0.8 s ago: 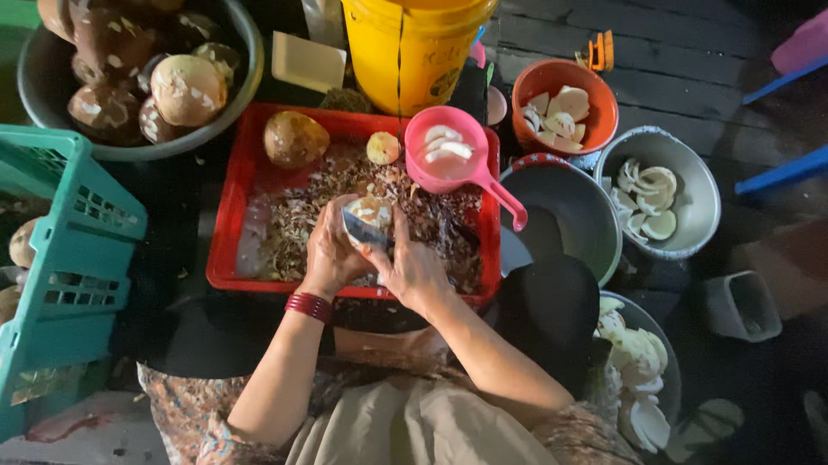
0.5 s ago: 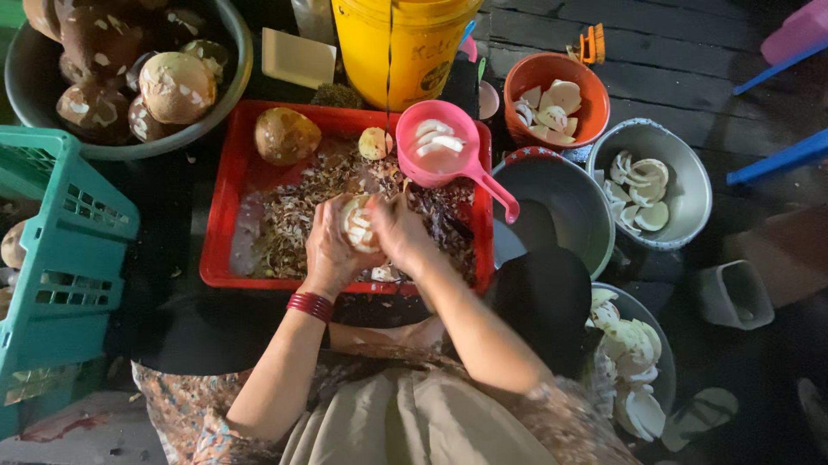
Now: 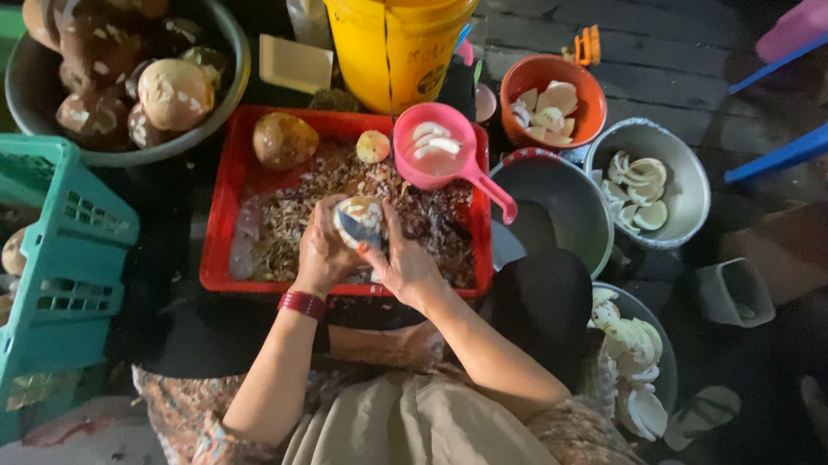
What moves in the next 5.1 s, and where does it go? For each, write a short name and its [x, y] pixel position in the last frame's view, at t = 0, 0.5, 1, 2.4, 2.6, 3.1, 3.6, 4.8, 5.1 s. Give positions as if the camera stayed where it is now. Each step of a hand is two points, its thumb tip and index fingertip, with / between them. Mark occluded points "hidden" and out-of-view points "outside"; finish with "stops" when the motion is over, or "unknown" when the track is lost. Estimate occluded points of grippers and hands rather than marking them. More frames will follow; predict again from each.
small paring knife: [362, 231] [369, 221] [367, 221] [362, 222] [377, 195] [374, 193] [370, 186] [352, 215] [348, 223]
right hand: [366, 246]/[392, 203] [372, 240]/[390, 213] [375, 241]/[394, 205] [369, 241]/[399, 208] [374, 204]/[379, 201] [370, 201]/[381, 201] [370, 196]/[387, 202] [371, 221]/[389, 199] [357, 236]/[393, 199]

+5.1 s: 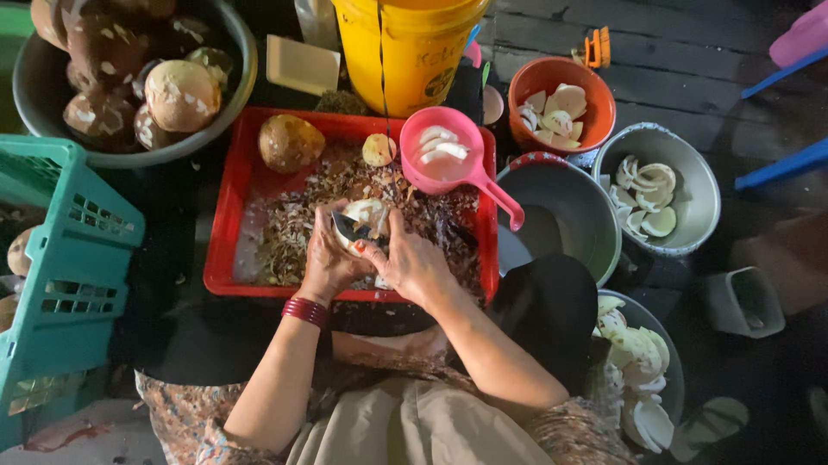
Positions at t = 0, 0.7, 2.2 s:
small paring knife: [353, 230] [359, 210] [423, 274]
right hand: [363, 243]/[399, 206] [363, 224]/[394, 209] [395, 212]/[389, 221]

